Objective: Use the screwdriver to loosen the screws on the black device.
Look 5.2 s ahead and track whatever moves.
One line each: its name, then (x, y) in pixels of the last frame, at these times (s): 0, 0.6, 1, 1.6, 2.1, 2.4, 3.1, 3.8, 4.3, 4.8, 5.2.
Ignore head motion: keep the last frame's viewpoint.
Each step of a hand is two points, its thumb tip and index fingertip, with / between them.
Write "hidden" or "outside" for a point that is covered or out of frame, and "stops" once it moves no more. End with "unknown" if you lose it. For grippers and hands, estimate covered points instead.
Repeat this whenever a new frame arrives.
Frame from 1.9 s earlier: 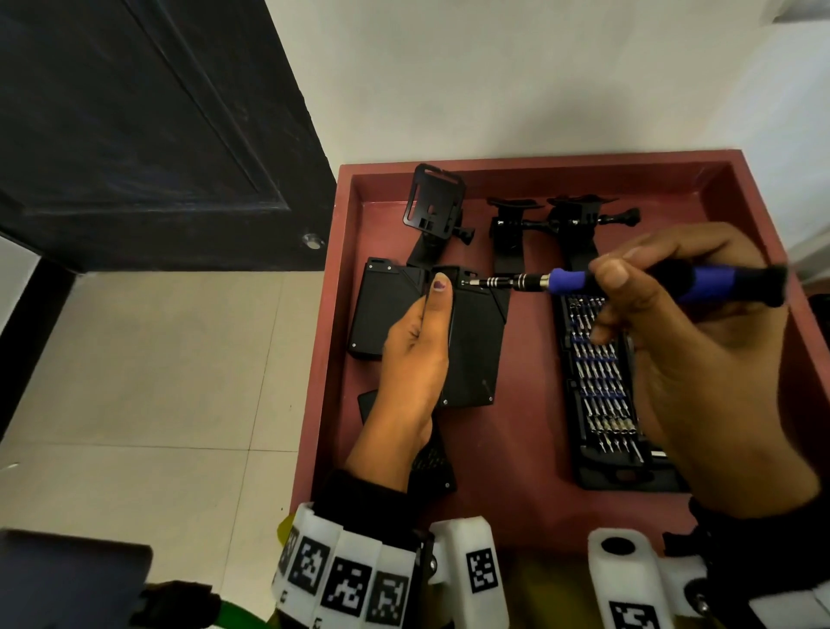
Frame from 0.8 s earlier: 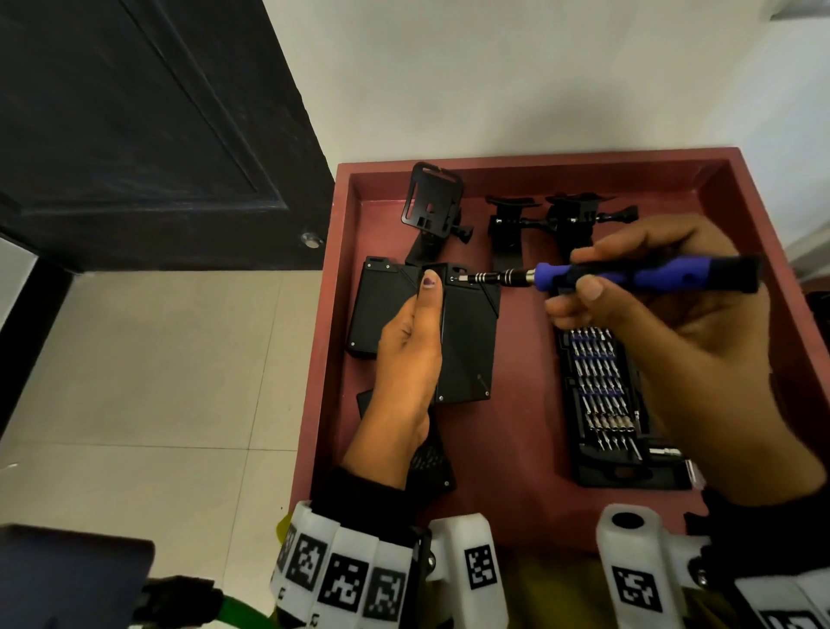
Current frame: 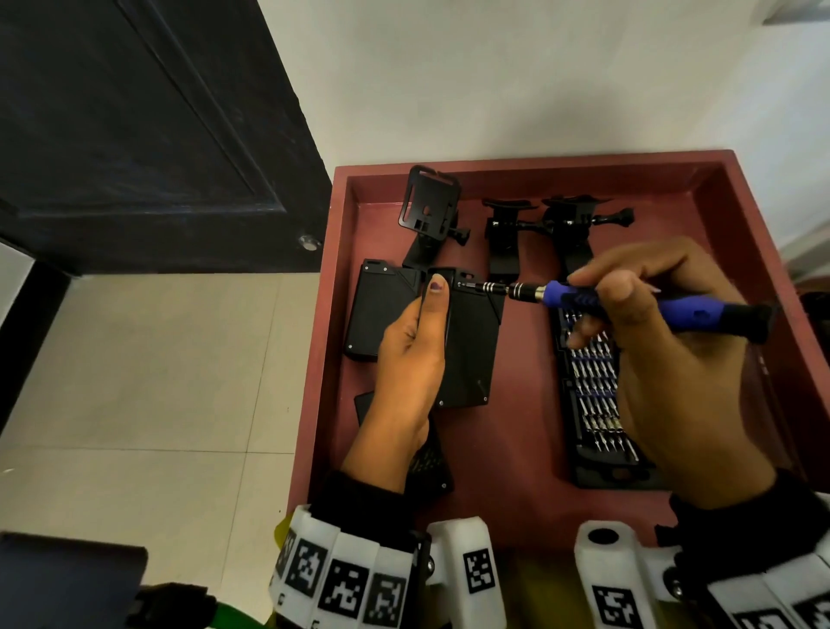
blue and black screwdriver: (610, 303) (608, 303) (602, 294) (621, 294) (596, 277) (600, 292) (597, 287) (608, 292) (612, 326) (546, 340) (592, 323)
black rectangular device with corner screws: (459, 340) (457, 338) (456, 338) (462, 341) (451, 337) (454, 336) (453, 336) (457, 335) (452, 331) (481, 336) (504, 321)
left hand: (444, 271)/(471, 284) (445, 270)/(473, 293) (440, 274)/(472, 303) (455, 278)/(477, 288) (434, 273)/(467, 296) (445, 274)/(469, 305) (436, 272)/(467, 310) (450, 275)/(478, 290) (456, 278)/(467, 289) (508, 300)/(458, 293) (431, 261)/(467, 293)
right hand: (608, 269)/(620, 262) (607, 262)/(626, 308) (566, 292)/(603, 271) (603, 256)/(644, 264) (585, 275)/(620, 258) (603, 254)/(658, 317) (583, 283)/(594, 269) (646, 237)/(638, 301) (631, 247)/(592, 281) (472, 366)/(533, 351) (515, 338)/(571, 329)

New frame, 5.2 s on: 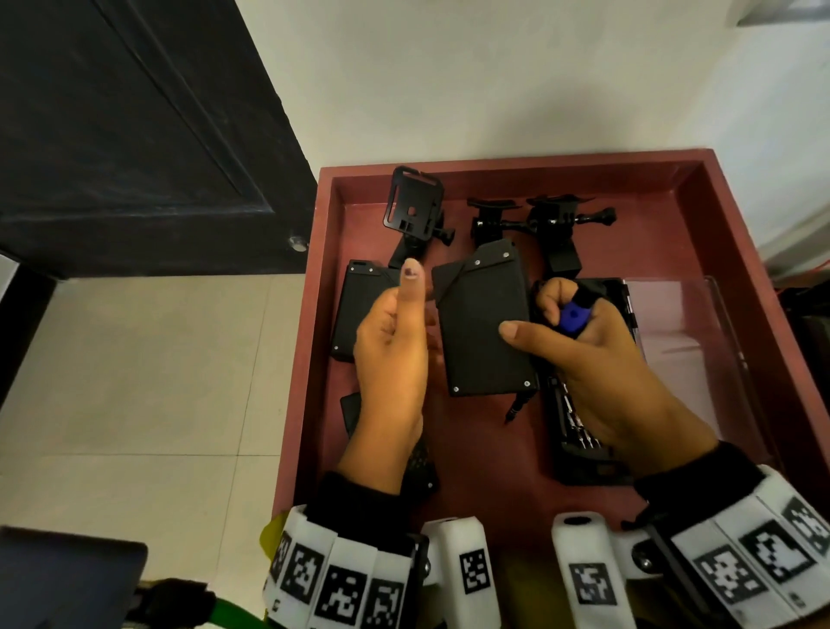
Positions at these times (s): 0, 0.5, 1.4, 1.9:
blue and black screwdriver: (571, 322) (553, 322) (575, 294) (575, 290)
black rectangular device with corner screws: (485, 320) (449, 317) (427, 328) (429, 329)
left hand: (412, 262)/(450, 294) (403, 251)/(420, 269) (425, 283)/(419, 287) (426, 281)/(419, 285)
right hand: (496, 338)/(551, 328) (559, 265)/(534, 304) (554, 291)/(568, 277) (554, 287)/(564, 270)

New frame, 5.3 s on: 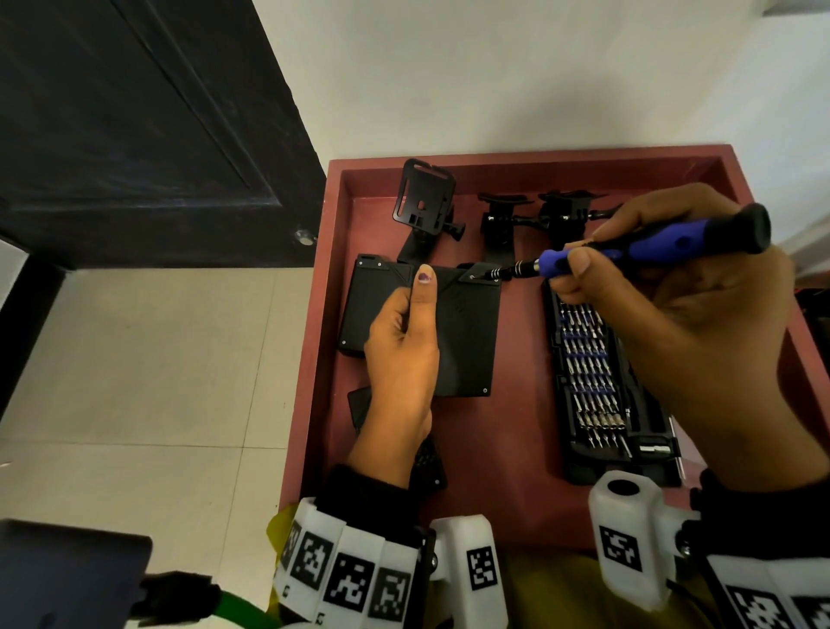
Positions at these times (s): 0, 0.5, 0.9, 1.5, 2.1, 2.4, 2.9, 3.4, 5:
blue and black screwdriver: (617, 253) (618, 253) (609, 260) (609, 274) (603, 260) (620, 263) (608, 269) (623, 273) hidden
black rectangular device with corner screws: (453, 332) (453, 331) (453, 332) (455, 336) (461, 342) (467, 345) (461, 342) (469, 345) (472, 348)
left hand: (428, 267)/(437, 319) (428, 268)/(440, 318) (425, 268)/(436, 322) (431, 274)/(431, 330) (439, 277)/(431, 337) (449, 278)/(464, 332) (440, 277)/(449, 339) (447, 278)/(460, 340) (454, 283)/(448, 338)
right hand: (572, 254)/(587, 238) (578, 256)/(603, 234) (571, 261)/(584, 249) (569, 253)/(609, 222) (561, 264)/(600, 255) (570, 243)/(606, 231) (548, 270)/(590, 280) (553, 244)/(578, 256) unknown

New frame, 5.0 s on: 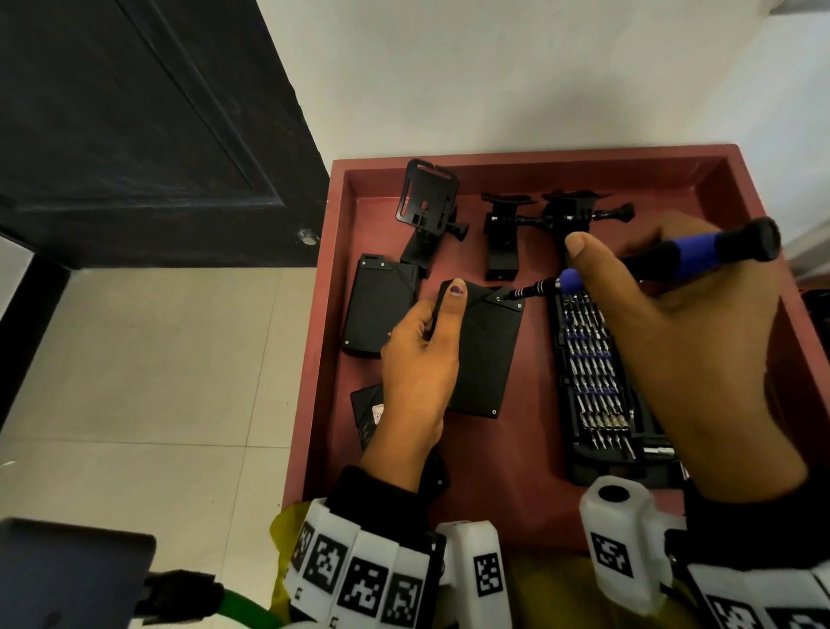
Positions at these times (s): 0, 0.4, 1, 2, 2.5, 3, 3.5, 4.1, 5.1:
blue and black screwdriver: hidden (618, 275) (643, 263) (645, 284) (654, 284) (678, 277) (675, 278) (672, 281) (649, 296)
left hand: (457, 283)/(451, 339) (446, 279)/(449, 339) (465, 284)/(489, 337) (468, 283)/(485, 341) (463, 281)/(469, 346) (450, 278)/(447, 344) (453, 276)/(463, 331) (448, 277)/(452, 334) (442, 275)/(455, 324)

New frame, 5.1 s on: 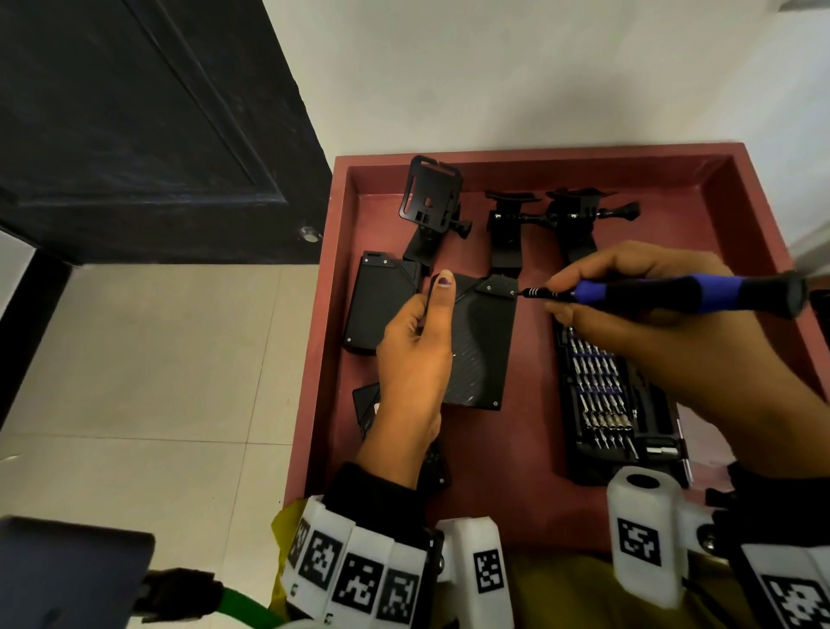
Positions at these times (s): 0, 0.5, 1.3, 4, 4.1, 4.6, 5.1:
blue and black screwdriver: (655, 294) (665, 265) (639, 253) (646, 267) (638, 254) (642, 258) (648, 262)
left hand: (446, 272)/(457, 322) (457, 273)/(475, 324) (443, 271)/(445, 339) (445, 276)/(453, 331) (444, 274)/(454, 331) (444, 273)/(459, 328) (441, 273)/(432, 333)
right hand: (556, 314)/(555, 295) (560, 266)/(589, 287) (570, 260)/(580, 257) (548, 267)/(590, 245) (548, 291)/(575, 262) unknown

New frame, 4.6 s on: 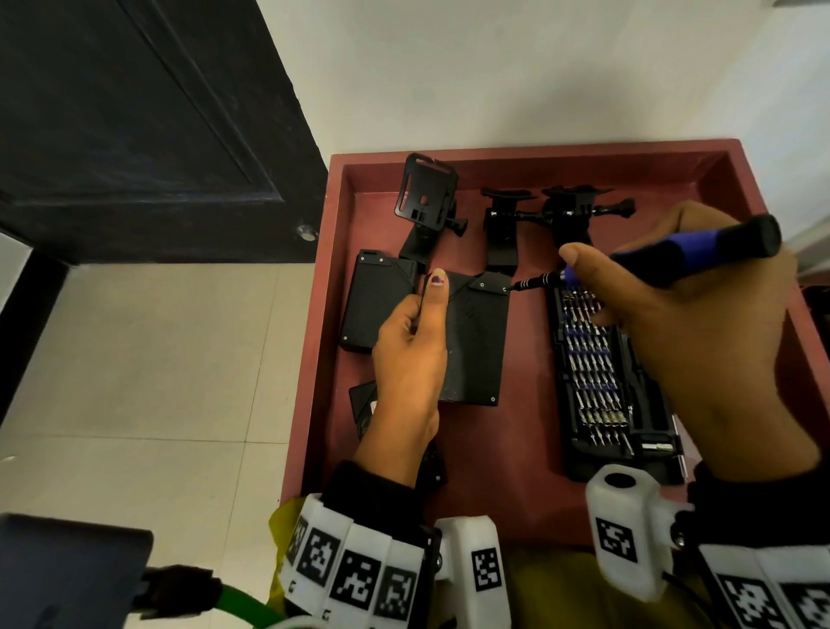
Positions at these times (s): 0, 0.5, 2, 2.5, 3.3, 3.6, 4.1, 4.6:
blue and black screwdriver: (635, 254) (640, 258) (565, 329) (536, 331) (519, 317) (531, 328) (527, 325) (524, 338)
black rectangular device with corner screws: (463, 337) (459, 335) (450, 324) (449, 324) stops
left hand: (440, 270)/(455, 325) (437, 271)/(427, 330) (410, 260)/(431, 293) (406, 270)/(430, 308) (404, 270)/(429, 308) (402, 269)/(424, 312) (406, 267)/(425, 308) (403, 259)/(426, 291)

